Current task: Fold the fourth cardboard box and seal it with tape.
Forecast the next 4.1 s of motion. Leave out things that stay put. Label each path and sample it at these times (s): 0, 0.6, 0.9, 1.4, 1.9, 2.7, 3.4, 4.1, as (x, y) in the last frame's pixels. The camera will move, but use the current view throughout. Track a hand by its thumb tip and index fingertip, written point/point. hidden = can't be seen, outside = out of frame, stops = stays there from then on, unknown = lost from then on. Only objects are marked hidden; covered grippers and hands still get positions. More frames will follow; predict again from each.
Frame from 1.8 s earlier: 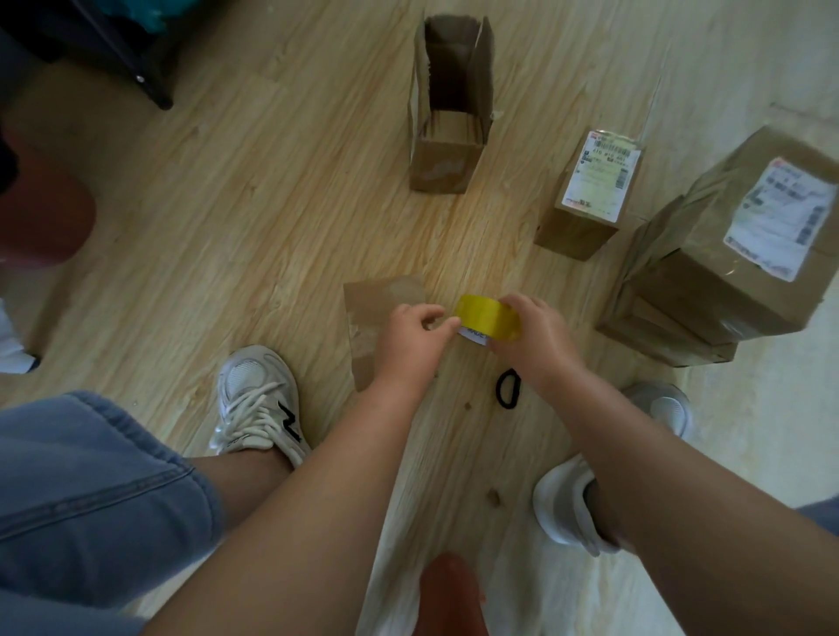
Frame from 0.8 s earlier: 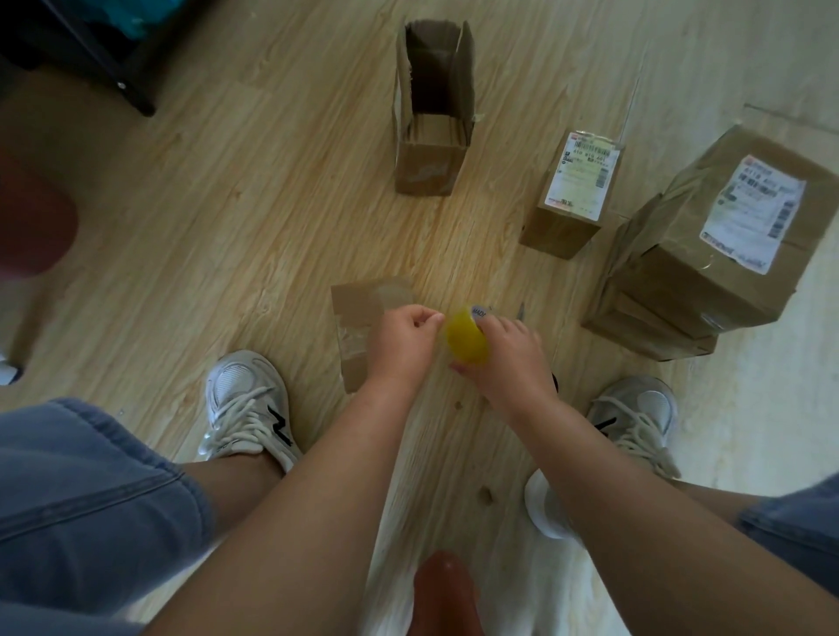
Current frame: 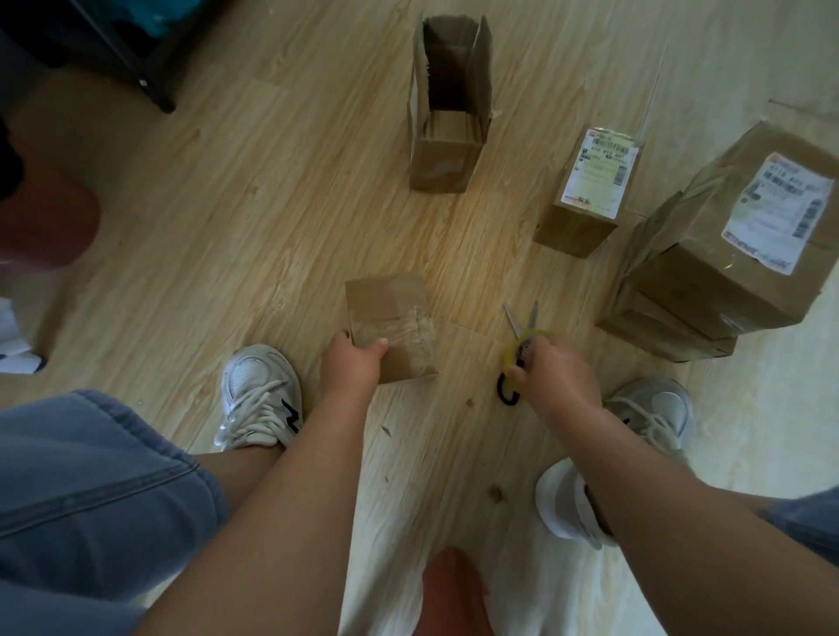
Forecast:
yellow tape roll: (519, 359) (538, 368) stops
taped cardboard box with large shipping label: (391, 328) (420, 283) (443, 197) outside outside outside outside outside
left hand: (384, 338)/(353, 332) (421, 299)/(401, 294) (443, 193)/(416, 208) outside outside outside outside outside
right hand: (513, 361)/(530, 369) (457, 306)/(460, 298) (500, 228)/(515, 189) outside unknown

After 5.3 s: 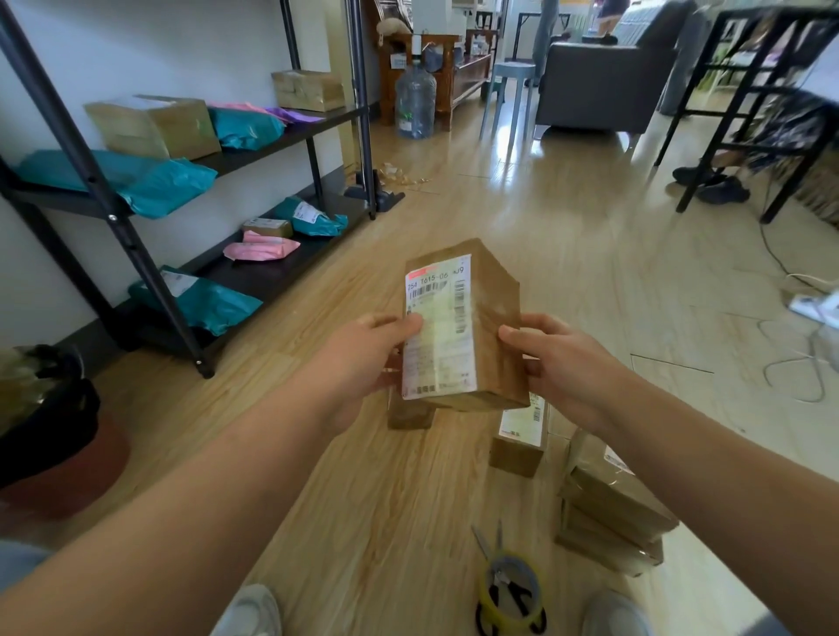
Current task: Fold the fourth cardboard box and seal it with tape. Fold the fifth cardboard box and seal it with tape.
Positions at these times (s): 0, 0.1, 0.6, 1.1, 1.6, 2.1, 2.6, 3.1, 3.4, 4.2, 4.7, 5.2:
taped cardboard box with large shipping label: (463, 327) (463, 326) (454, 324) (473, 328) (527, 374) (537, 395) (532, 398) (536, 389) stops
small cardboard box with flaps: (409, 413) (409, 413) (409, 413) (409, 413) (409, 413) (409, 413) (409, 413) (417, 348) (410, 367) (371, 560) (374, 552) (370, 564)
left hand: (416, 307)/(424, 322) (425, 322)/(433, 324) (429, 312)/(428, 307) (442, 325)/(443, 308) (508, 365)/(507, 361) (517, 390)/(514, 377) (435, 369)/(444, 360) (392, 377)/(390, 386) (386, 404)/(382, 411) (352, 557)/(367, 590) (385, 560)/(375, 547) (358, 578)/(366, 572)
right hand: (497, 330)/(495, 323) (496, 332)/(490, 323) (466, 330)/(454, 319) (486, 322)/(481, 331) (536, 364)/(539, 373) (556, 398)/(551, 390) (523, 357)/(526, 330) (442, 371)/(454, 371) (434, 403)/(443, 401) (436, 568)/(433, 532) (438, 560)/(435, 530) (431, 576)/(426, 538)

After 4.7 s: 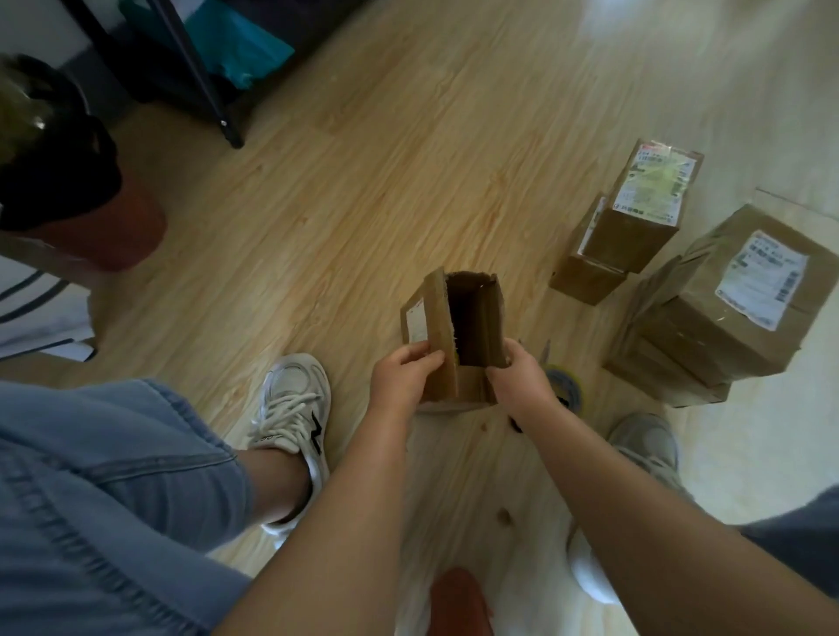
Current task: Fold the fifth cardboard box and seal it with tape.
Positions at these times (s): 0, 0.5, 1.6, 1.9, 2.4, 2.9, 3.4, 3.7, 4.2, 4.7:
small cardboard box with flaps: (455, 340) (448, 346) (475, 370) (472, 373) (476, 374) (471, 369) (450, 354) (458, 344) (450, 332) (423, 336)
left hand: (440, 353)/(428, 341) (411, 364)/(421, 360) (433, 355)/(449, 353) (446, 354)/(451, 329) (448, 377)/(453, 337) (454, 376)/(452, 337) (460, 389)/(421, 343) (445, 371)/(434, 348) (441, 348)/(421, 334) (444, 343)/(381, 324)
right hand: (492, 362)/(491, 336) (486, 374)/(485, 341) (515, 319)/(505, 297) (503, 339)/(489, 328) (519, 357)/(512, 343) (480, 372)/(489, 382) (492, 357)/(494, 353) (497, 341)/(495, 345) (487, 355)/(490, 328) (455, 378)/(440, 355)

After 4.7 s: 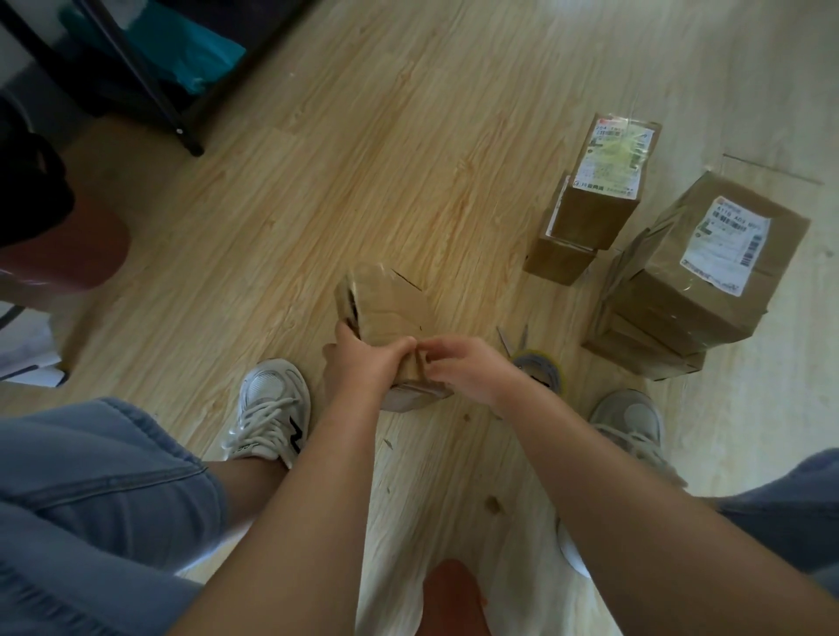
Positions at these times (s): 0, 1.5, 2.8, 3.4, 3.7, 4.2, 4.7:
yellow tape roll: (535, 371) (535, 371) (535, 371) (535, 371) (529, 368) (547, 300) (502, 370)
small cardboard box with flaps: (389, 330) (436, 334) (405, 289) (430, 319) stops
left hand: (413, 336)/(350, 323) (395, 326)/(408, 328) (412, 324)/(397, 323) (398, 308)/(375, 291) (389, 293)/(381, 275) (421, 269)/(430, 253) (465, 279)/(448, 264)
right hand: (426, 370)/(411, 349) (488, 310)/(487, 323) (454, 338)/(432, 298) (517, 368)/(521, 378) (540, 399)/(527, 395) (537, 310)/(527, 290) (495, 327)/(477, 312)

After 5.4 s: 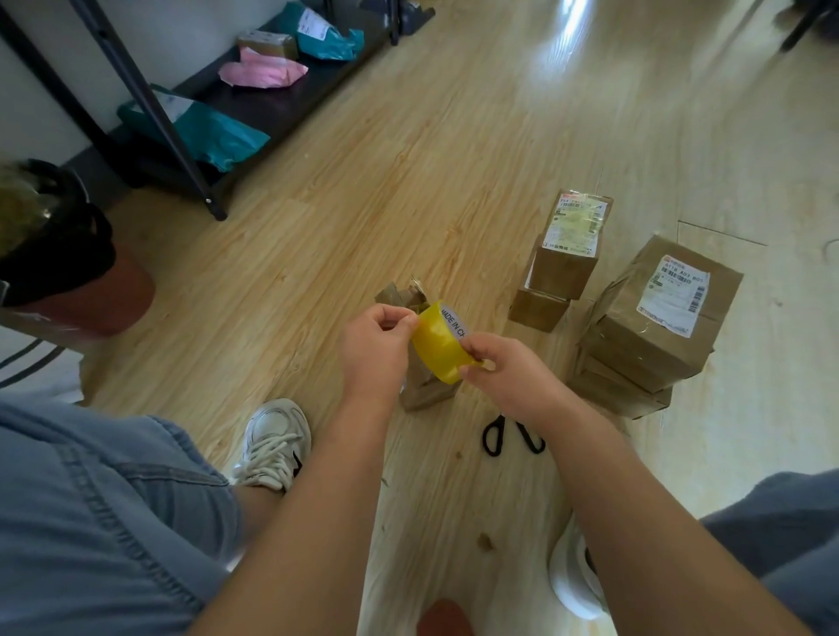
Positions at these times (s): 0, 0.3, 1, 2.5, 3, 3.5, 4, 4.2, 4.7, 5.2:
yellow tape roll: (444, 342) (449, 348) (450, 378) (466, 405) (451, 327) (424, 312) (419, 307) (413, 310) (409, 300) (405, 290)
left hand: (410, 315)/(413, 317) (410, 321)/(415, 322) (411, 334)/(416, 334) (376, 303)/(377, 302) (381, 262)/(372, 255) (379, 280)/(373, 273) (383, 285)/(377, 280) (385, 278)/(380, 273) (400, 281)/(395, 277) (393, 279)/(389, 275)
right hand: (461, 365)/(448, 354) (464, 366)/(450, 359) (452, 380)/(443, 379) (445, 367)/(485, 396) (448, 302)/(468, 336) (430, 311)/(449, 333) (432, 311)/(450, 327) (432, 320)/(445, 339) (428, 308)/(435, 339) (423, 323)/(425, 354)

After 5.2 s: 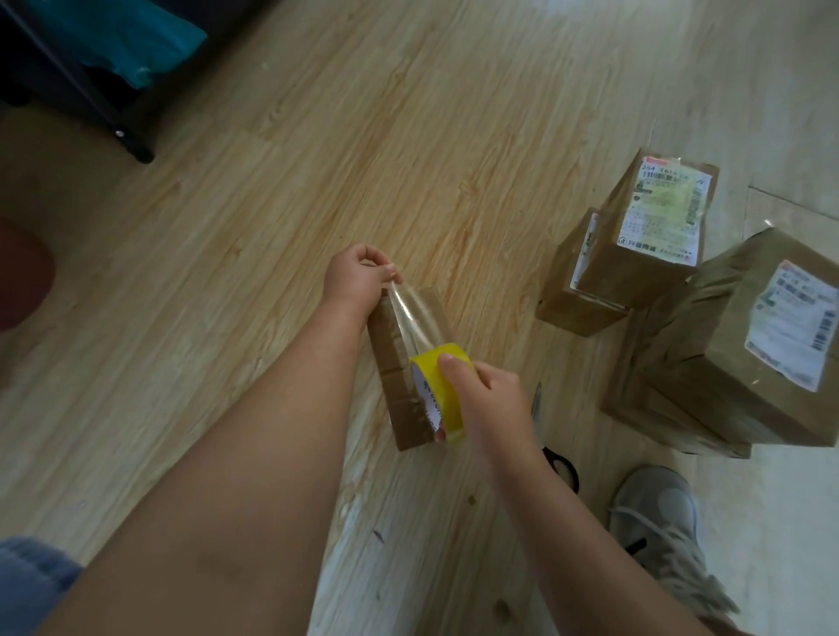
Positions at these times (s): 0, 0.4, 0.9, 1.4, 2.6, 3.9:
yellow tape roll: (440, 389) (437, 386) (436, 383) (434, 388) (468, 434) (480, 480)
small cardboard box with flaps: (410, 367) (410, 367) (413, 369) (417, 376) (432, 373) (439, 378)
left hand: (392, 271)/(387, 268) (392, 273)/(389, 271) (398, 307)/(395, 308) (393, 310)/(386, 312) (414, 298)/(412, 303) (440, 360)/(424, 310)
right hand: (441, 361)/(443, 406) (425, 346)/(425, 386) (424, 346)/(422, 387) (423, 353)/(429, 399) (454, 388)/(464, 437) (467, 419)/(486, 477)

